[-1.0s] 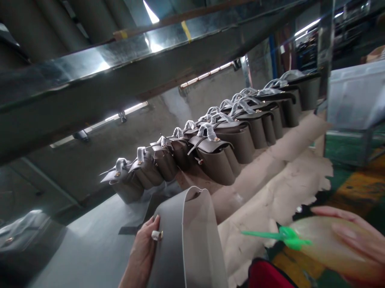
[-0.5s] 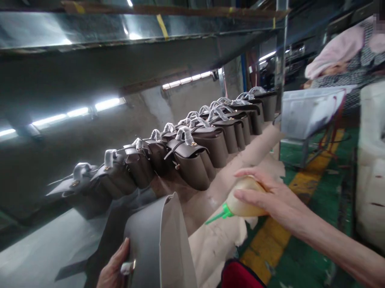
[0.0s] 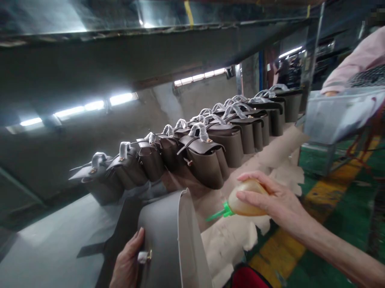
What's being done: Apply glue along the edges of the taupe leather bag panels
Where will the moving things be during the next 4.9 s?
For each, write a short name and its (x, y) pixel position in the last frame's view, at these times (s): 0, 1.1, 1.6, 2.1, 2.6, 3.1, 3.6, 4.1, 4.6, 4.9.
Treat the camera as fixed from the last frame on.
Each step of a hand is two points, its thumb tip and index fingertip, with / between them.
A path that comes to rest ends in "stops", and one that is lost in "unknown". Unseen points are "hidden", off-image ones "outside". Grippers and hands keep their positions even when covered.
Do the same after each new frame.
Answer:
glue squeeze bottle with green nozzle: (247, 200) (227, 198) (238, 215) (233, 209) (229, 200) (268, 234) (273, 254) (257, 244) (240, 216) (250, 229)
unfinished taupe leather bag with open flap: (168, 244) (169, 240) (171, 246) (170, 244) (168, 241) (171, 248) (172, 258) (172, 257) (172, 252) (173, 258)
right hand: (239, 190)/(240, 183) (224, 193)/(225, 187) (233, 208)/(234, 201) (232, 204)/(233, 197) (227, 201)/(231, 191) (273, 219)/(262, 215) (280, 271)/(275, 236) (256, 256)/(256, 229) (235, 219)/(239, 203) (245, 236)/(244, 214)

